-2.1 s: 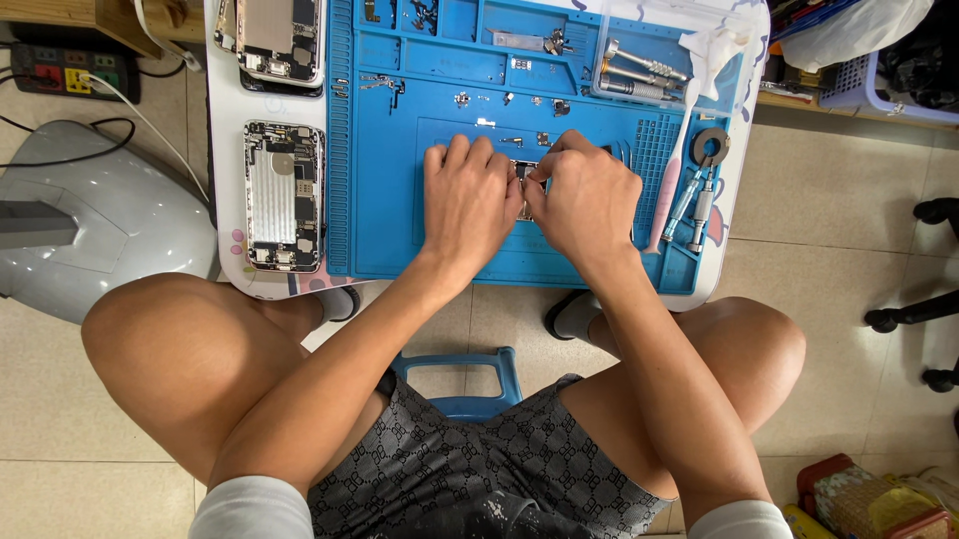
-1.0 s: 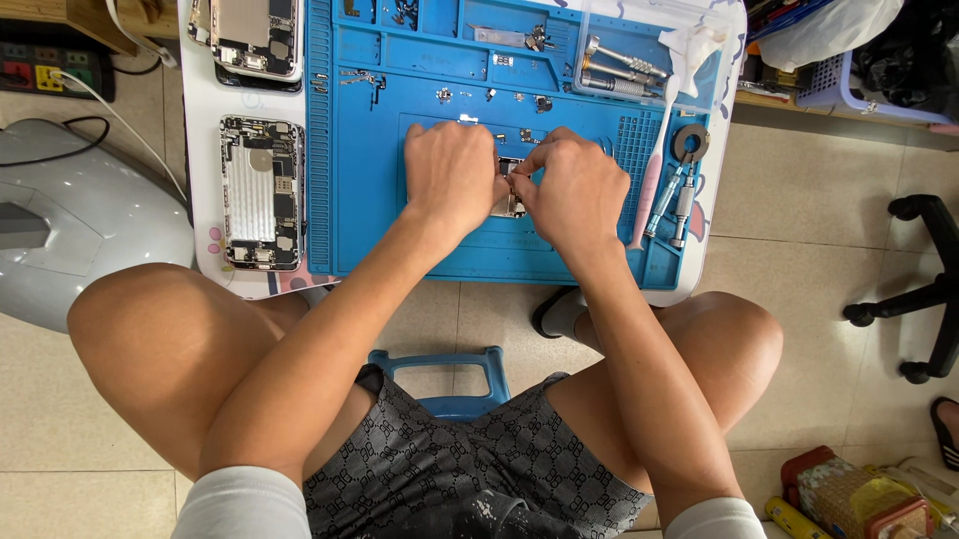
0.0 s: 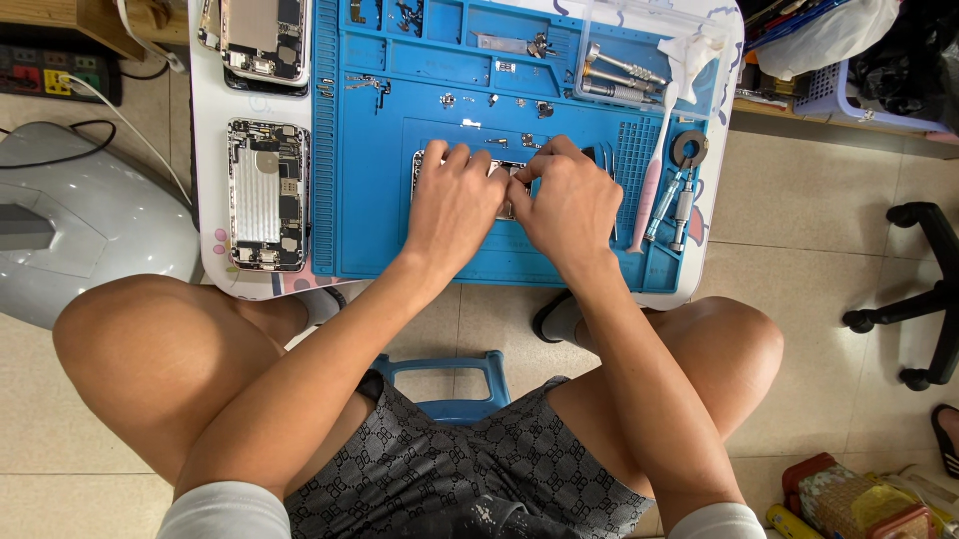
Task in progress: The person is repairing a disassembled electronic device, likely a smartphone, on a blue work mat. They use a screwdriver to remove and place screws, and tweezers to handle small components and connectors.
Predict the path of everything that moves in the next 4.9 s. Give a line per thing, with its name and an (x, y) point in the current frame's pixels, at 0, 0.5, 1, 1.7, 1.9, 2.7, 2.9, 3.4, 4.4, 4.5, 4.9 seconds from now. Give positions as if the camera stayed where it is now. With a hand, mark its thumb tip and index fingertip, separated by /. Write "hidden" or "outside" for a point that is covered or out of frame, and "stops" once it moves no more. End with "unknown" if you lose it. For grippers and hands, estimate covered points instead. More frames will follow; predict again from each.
light blue precision screwdriver: (664, 205) (664, 205) (664, 205) (664, 205) (664, 205) (664, 205) (664, 205) (664, 205) (697, 224) (700, 232) (660, 242)
left hand: (493, 189)/(489, 188) (499, 179)/(487, 188) (486, 204)/(501, 176) (492, 197)/(500, 178) (499, 194)/(500, 182) (502, 196)/(498, 182) (500, 194)/(496, 183) (490, 203)/(498, 180) (496, 200)/(498, 180) (498, 199)/(499, 179) (524, 246)/(525, 243)
right hand: (518, 175)/(520, 179) (516, 176)/(521, 182) (516, 177)/(521, 181) (519, 183)/(521, 180) (520, 191)/(525, 181) (526, 204)/(519, 189) (529, 200)/(520, 189) (691, 186)/(689, 179) (698, 235)/(704, 242) (705, 226)/(703, 232) (647, 240)/(649, 232)

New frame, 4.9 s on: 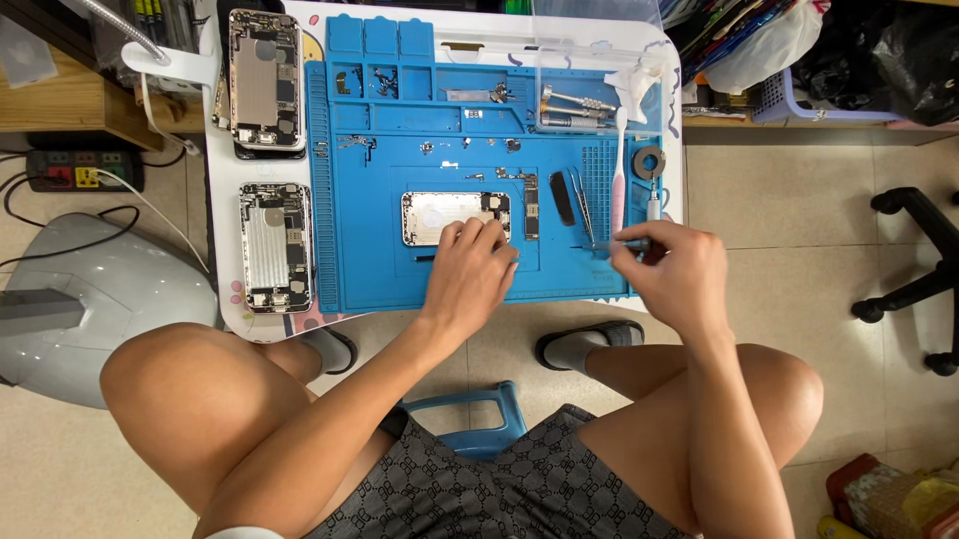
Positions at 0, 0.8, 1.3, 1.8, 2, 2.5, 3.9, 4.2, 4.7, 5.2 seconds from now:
light blue precision screwdriver: (629, 246) (603, 246) (602, 245) (599, 245) (597, 244) (596, 244) (592, 240) (588, 238) (625, 203) (598, 207)
left hand: (510, 267)/(510, 263) (517, 259)/(515, 257) (519, 251)/(513, 253) (502, 248)/(495, 253) (501, 250)/(495, 255) (495, 252)/(497, 253) (465, 211)/(466, 230) (498, 226)/(492, 249) (521, 235)/(520, 248) (508, 225)/(512, 230)
right hand: (618, 245)/(618, 238) (591, 246)/(598, 247) (592, 244)/(594, 248) (587, 243)/(592, 244) (587, 242)/(591, 246) (588, 241)/(589, 244) (580, 236)/(582, 235) (573, 233)/(576, 238) (607, 189)/(582, 204) (567, 199)/(562, 211)

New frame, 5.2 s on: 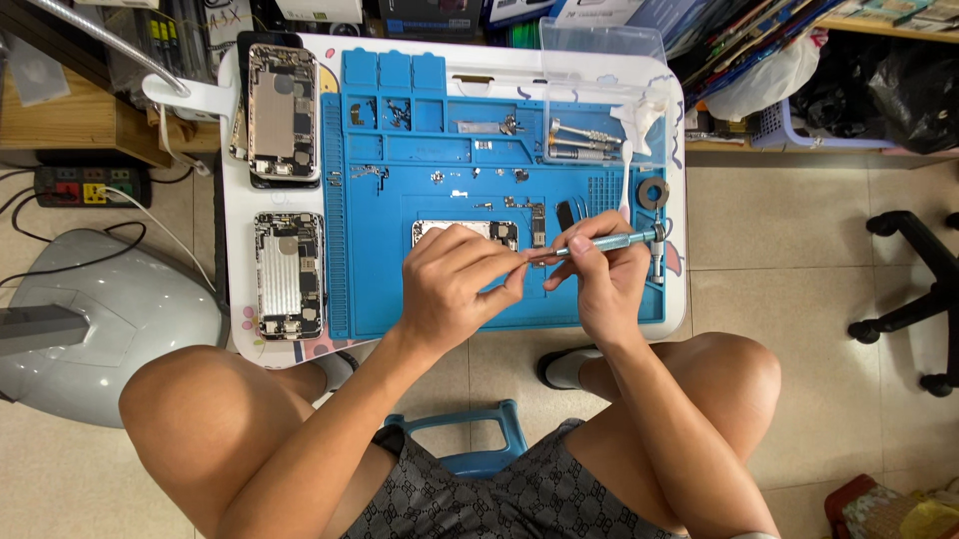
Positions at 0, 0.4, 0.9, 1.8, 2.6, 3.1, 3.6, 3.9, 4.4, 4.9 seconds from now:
light blue precision screwdriver: (608, 243) (599, 236) (598, 235) (597, 234) (596, 219) (561, 218) (543, 228) (536, 226) (535, 228) (528, 227)
left hand: (521, 259)/(525, 264) (515, 252)/(517, 256) (516, 249)/(517, 259) (514, 250)/(516, 258) (504, 263)/(510, 251) (504, 281)/(502, 248) (497, 272)/(496, 244) (495, 268)/(498, 246) stops
right hand: (579, 234)/(573, 245) (567, 229)/(565, 241) (563, 231)/(562, 242) (560, 230)/(561, 242) (568, 210)/(565, 218) (533, 213)/(535, 224) (514, 230)/(523, 232) (513, 229)/(518, 234) (514, 229)/(521, 236) (506, 230)/(514, 236)

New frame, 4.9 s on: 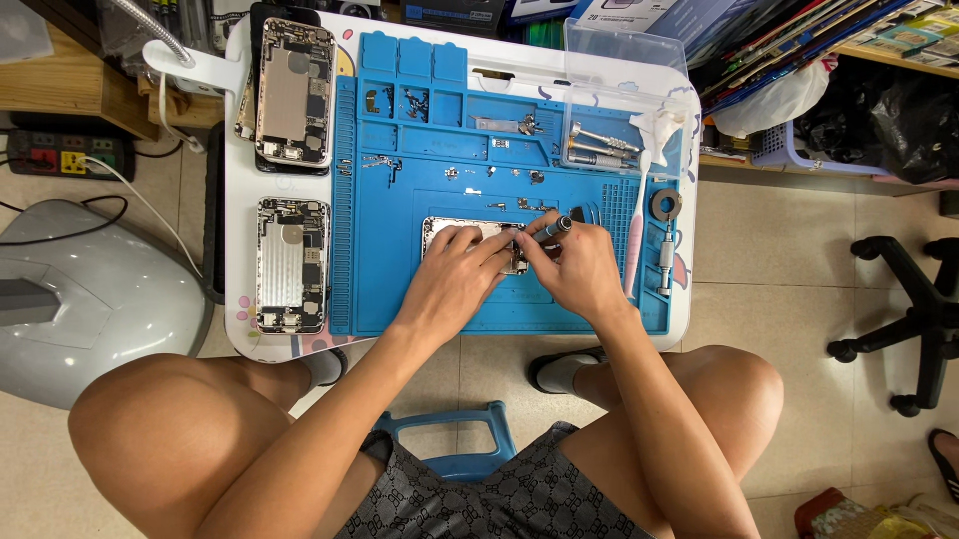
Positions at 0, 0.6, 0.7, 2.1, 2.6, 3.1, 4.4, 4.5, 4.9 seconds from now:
right hand: (521, 234)/(528, 240) (520, 238)/(528, 241) (520, 237)/(526, 240) (522, 236)/(536, 213) (526, 235)/(528, 228) (533, 230)/(539, 232) (530, 232)/(538, 232) (528, 238)/(528, 231) (533, 237)/(536, 233)

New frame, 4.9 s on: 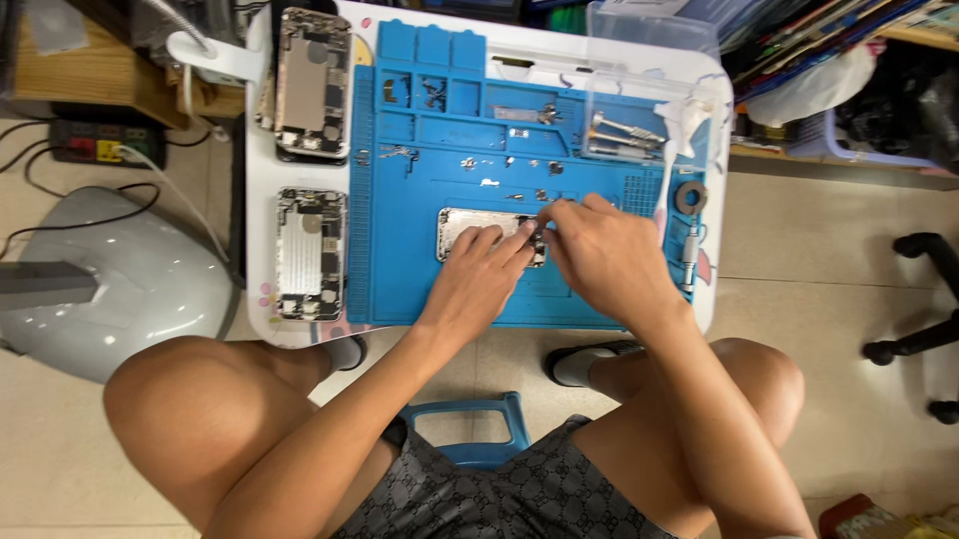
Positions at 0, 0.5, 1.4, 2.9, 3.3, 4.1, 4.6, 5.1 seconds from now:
light blue precision screwdriver: hidden hidden hidden hidden hidden hidden (594, 223) (631, 230)
right hand: (550, 230)/(554, 226) (554, 224)/(559, 228) (553, 230)/(563, 222) (548, 225)/(556, 231) (546, 226)/(553, 229) (551, 223)/(556, 230) (575, 220)/(573, 206) (611, 224)/(621, 219)

